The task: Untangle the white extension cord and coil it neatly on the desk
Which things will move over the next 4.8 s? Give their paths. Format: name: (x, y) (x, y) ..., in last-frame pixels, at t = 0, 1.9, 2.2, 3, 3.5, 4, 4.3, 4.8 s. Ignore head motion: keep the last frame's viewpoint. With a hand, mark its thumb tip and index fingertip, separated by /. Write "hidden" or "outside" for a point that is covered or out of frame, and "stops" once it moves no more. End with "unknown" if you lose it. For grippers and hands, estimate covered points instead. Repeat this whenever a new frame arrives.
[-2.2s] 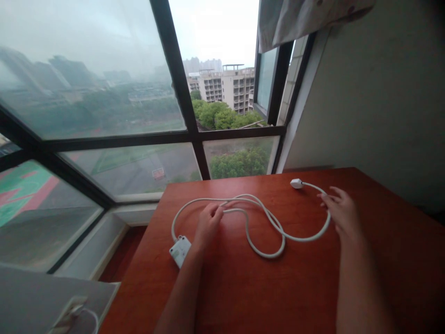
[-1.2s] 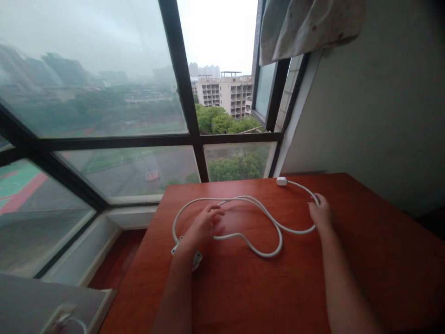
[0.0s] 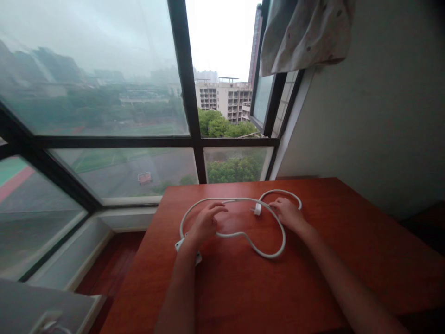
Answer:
white extension cord: (243, 226) (239, 242) (236, 249) (239, 247) (241, 243) (240, 228) (234, 229) (234, 231)
left hand: (210, 220)/(228, 213) (283, 254)/(282, 232) unknown
right hand: (274, 209)/(268, 208) (195, 247)/(184, 233) (217, 238)/(207, 228) (278, 257)/(270, 260) (277, 249)/(267, 245) (265, 209)/(261, 194) (266, 226)/(262, 221) (268, 233)/(262, 231)

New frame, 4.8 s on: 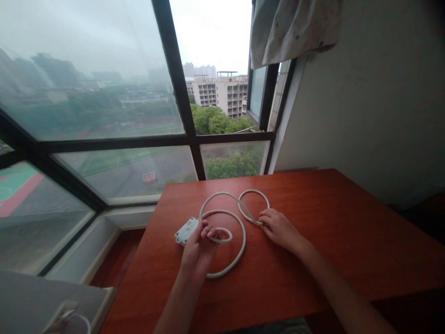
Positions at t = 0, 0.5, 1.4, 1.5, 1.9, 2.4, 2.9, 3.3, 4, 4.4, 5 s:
white extension cord: (231, 225) (234, 228) (234, 233) (234, 233) (235, 236) (235, 235) (234, 232) (236, 233) (239, 236) (242, 232) (244, 242)
left hand: (204, 224)/(205, 223) (217, 248)/(220, 252) (220, 245)/(214, 236) (220, 245)/(214, 236) (217, 246)/(212, 237) (215, 247)/(211, 238) (216, 246)/(212, 237) (218, 246)/(213, 238) (218, 249)/(213, 241) (221, 249)/(218, 242) (239, 271)/(251, 273)
right hand: (265, 226)/(259, 224) (278, 188)/(273, 184) (274, 193)/(270, 190) (278, 198)/(269, 189) (289, 221)/(275, 213) (289, 219)/(278, 212) (283, 199)/(283, 204) (285, 205)/(283, 204) (278, 198)/(276, 204) (309, 176)/(301, 176) (322, 177)/(315, 178)

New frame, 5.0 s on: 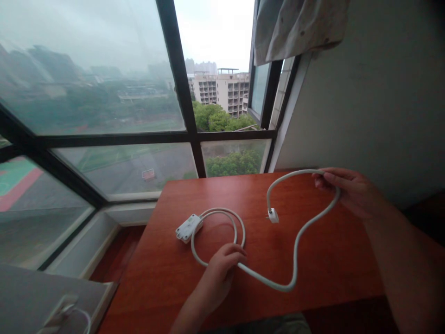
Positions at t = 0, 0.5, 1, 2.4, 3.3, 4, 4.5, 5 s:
white extension cord: (245, 239) (242, 235) (236, 219) (239, 218) (237, 218) (238, 214) (239, 213) (232, 227)
left hand: (239, 267)/(251, 269) (216, 232)/(215, 226) (213, 227)/(210, 225) (231, 233)/(231, 229) (228, 231)/(227, 226) (234, 227)/(234, 225) (235, 226)/(234, 221) (226, 240)/(218, 225)
right hand: (324, 176)/(316, 176) (317, 172)/(304, 168) (301, 172)/(294, 163) (297, 161)/(294, 158) (303, 159)/(301, 164) (325, 153)/(318, 160) (327, 147)/(319, 150) (247, 180)/(248, 183)

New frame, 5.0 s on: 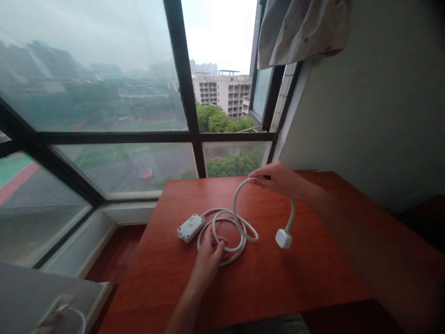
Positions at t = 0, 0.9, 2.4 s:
white extension cord: (233, 227) (227, 233) (223, 216)
left hand: (226, 240)/(218, 225) (215, 241)/(209, 227) (220, 244)/(228, 236)
right hand: (250, 180)/(250, 184) (255, 211)/(250, 200) (275, 205)/(273, 197)

